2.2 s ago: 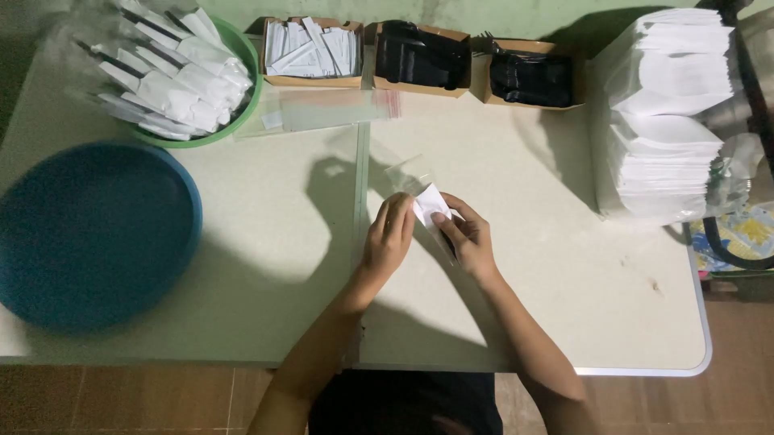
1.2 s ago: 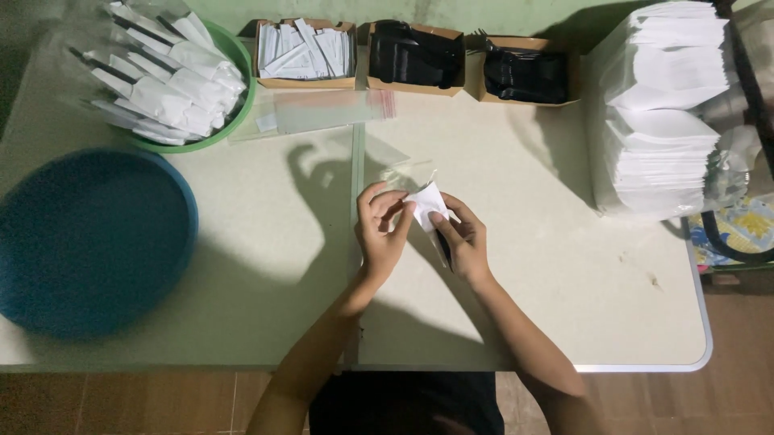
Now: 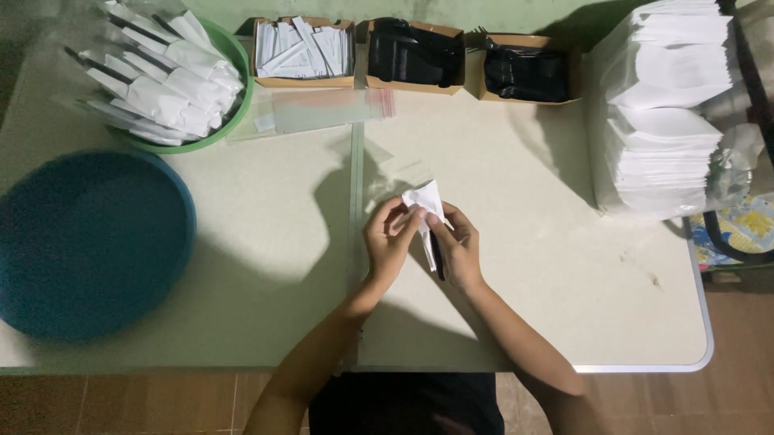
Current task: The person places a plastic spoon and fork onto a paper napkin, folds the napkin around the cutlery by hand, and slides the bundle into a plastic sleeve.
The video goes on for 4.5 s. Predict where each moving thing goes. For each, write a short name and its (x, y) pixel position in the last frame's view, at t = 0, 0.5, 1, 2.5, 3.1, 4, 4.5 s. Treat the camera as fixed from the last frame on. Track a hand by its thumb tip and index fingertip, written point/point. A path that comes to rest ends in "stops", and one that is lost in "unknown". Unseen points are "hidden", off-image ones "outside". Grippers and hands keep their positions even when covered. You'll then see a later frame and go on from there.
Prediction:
napkin-wrapped black cutlery: (428, 220) (409, 221) (398, 203) (383, 193) (389, 196) (396, 202) (378, 193)
clear plastic sleeve: (417, 196) (401, 211) (389, 194) (375, 187) (383, 193) (388, 199) (371, 190)
left hand: (423, 213)/(408, 201) (398, 195)/(393, 191) (412, 199)/(402, 198) (395, 191)/(387, 182) (407, 197)/(392, 188) (415, 199)/(397, 193) (399, 192)/(380, 182)
right hand: (426, 215)/(429, 203) (416, 222)/(422, 209) (417, 229)/(419, 231) (421, 219)/(420, 215) (437, 213)/(426, 219) (435, 216)/(437, 217) (423, 220)/(425, 218)

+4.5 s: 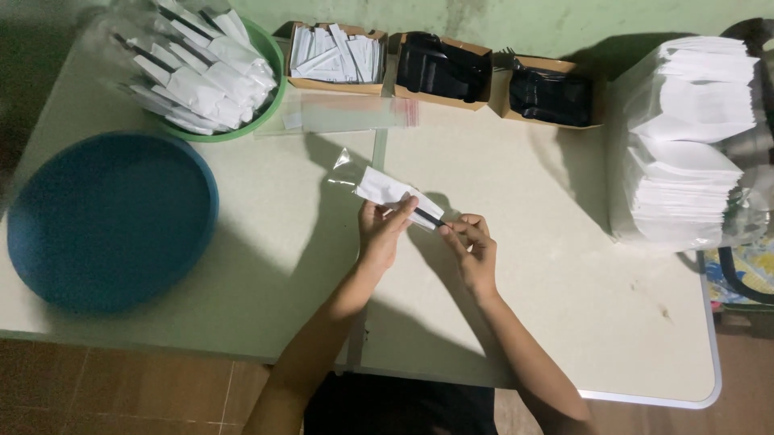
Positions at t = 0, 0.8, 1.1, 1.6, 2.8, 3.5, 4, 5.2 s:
napkin-wrapped black cutlery: (398, 198) (399, 202) (397, 196) (393, 199) (347, 178) (353, 176) (373, 185) (396, 188)
clear plastic sleeve: (392, 195) (399, 202) (400, 200) (398, 204) (353, 182) (360, 182) (384, 195) (400, 194)
small white paper packet: hidden hidden hidden hidden hidden (420, 195) (423, 224) hidden
left hand: (419, 198)/(401, 187) (366, 176)/(370, 165) (399, 189)/(395, 178) (392, 186)/(391, 173) (349, 169)/(345, 170) (362, 166)/(351, 172) (394, 181)/(378, 176) (413, 198)/(394, 180)
right hand: (440, 228)/(442, 226) (440, 235)/(439, 233) (433, 238)/(434, 234) (431, 241)/(431, 237) (372, 71)/(377, 67) (438, 202)/(434, 199) (442, 239)/(439, 241) (438, 221)/(448, 224)

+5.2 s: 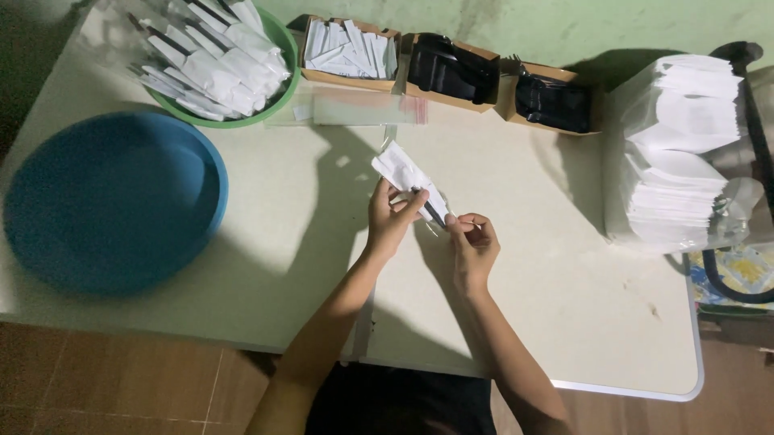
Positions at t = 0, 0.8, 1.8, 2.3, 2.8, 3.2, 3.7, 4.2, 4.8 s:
napkin-wrapped black cutlery: (410, 182) (411, 186) (420, 197) (423, 198) (414, 195) (432, 192) (445, 193) (449, 200) (146, 131)
clear plastic sleeve: (414, 188) (416, 192) (424, 203) (426, 202) (418, 202) (436, 198) (445, 193) (449, 200) (140, 128)
left hand: (430, 192)/(408, 174) (431, 193)/(410, 173) (436, 197)/(419, 190) (439, 204)/(420, 190) (432, 199)/(413, 185) (426, 209)/(405, 171) (456, 222)/(454, 220) (458, 231)/(462, 225) (83, 123)/(87, 121)
right hand: (450, 216)/(459, 220) (453, 220)/(472, 213) (448, 229)/(452, 219) (458, 223)/(454, 227) (468, 241)/(474, 202) (456, 239)/(456, 216) (464, 221)/(461, 222) (481, 224)/(488, 214) (483, 227)/(476, 216)

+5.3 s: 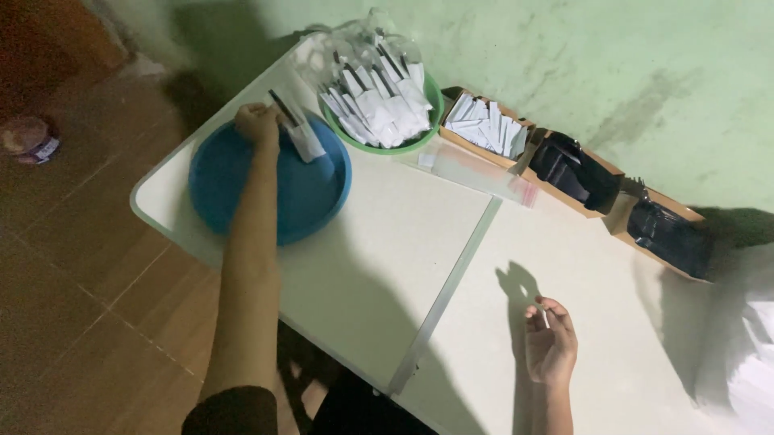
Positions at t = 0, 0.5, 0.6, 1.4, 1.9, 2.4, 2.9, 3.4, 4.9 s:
white paper napkin: hidden hidden hidden hidden outside outside outside (499, 277) (521, 313)
left hand: (273, 110)/(263, 105) (279, 110)/(257, 104) (327, 130)/(307, 120) (509, 303)/(511, 300) (509, 301)/(511, 297) (508, 306)/(514, 306) (518, 292)/(526, 301) (506, 263)/(498, 274) (494, 295)/(489, 291)
right hand: (549, 312)/(546, 304) (559, 311)/(556, 301) (577, 316)/(574, 307) outside/(773, 341) outside outside (768, 336)/(772, 328) (532, 330)/(522, 326) (548, 310)/(555, 302)

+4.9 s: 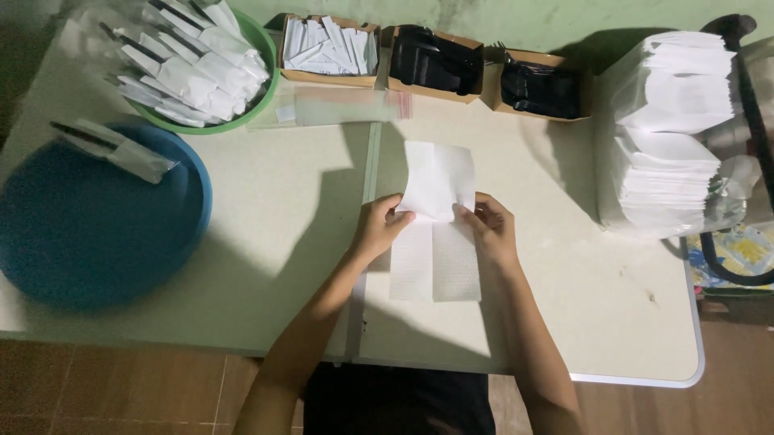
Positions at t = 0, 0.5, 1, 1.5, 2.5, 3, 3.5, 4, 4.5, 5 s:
white paper napkin: (435, 221) (437, 234) (435, 240) (442, 244) (435, 249) (435, 246) (434, 246) (428, 244) (439, 224) (440, 223)
left hand: (409, 216)/(403, 214) (388, 205)/(406, 205) (411, 213)/(413, 204) (417, 215)/(418, 208) (414, 215)/(412, 209) (413, 209)/(415, 206) (410, 210)/(411, 208) (428, 229)/(430, 216) (427, 273)/(444, 239) (428, 248)/(423, 252)
right hand: (454, 209)/(457, 198) (474, 213)/(458, 213) (462, 212)/(468, 196) (472, 200)/(471, 207) (470, 205)/(464, 214) (468, 205)/(469, 208) (465, 208)/(466, 212) (432, 226)/(432, 195) (459, 209)/(469, 182) (459, 209)/(469, 182)

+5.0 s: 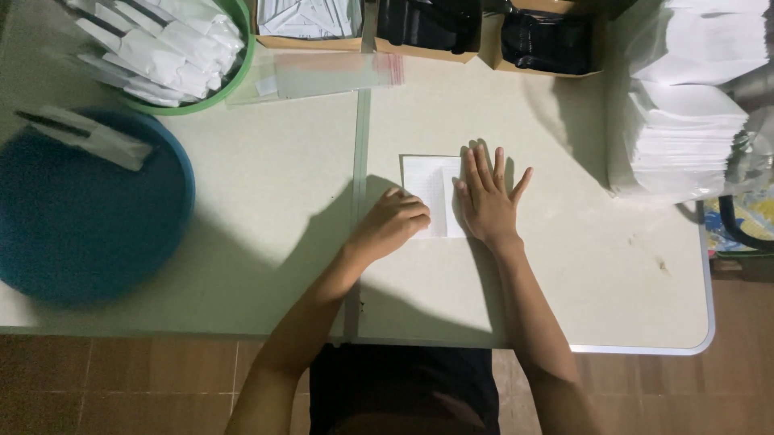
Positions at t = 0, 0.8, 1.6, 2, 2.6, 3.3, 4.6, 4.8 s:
left hand: (426, 223)/(421, 228) (436, 218)/(435, 218) (424, 211)/(431, 212) (427, 211)/(424, 200) (401, 189)/(394, 195) (399, 186)/(393, 191) (421, 200)/(418, 193) (412, 202)/(410, 192)
right hand: (458, 181)/(469, 151) (440, 227)/(438, 209) (443, 210)/(443, 210) (456, 201)/(453, 204) (463, 182)/(472, 173) (465, 182)/(470, 166) (449, 202)/(482, 169) (457, 204)/(490, 170)

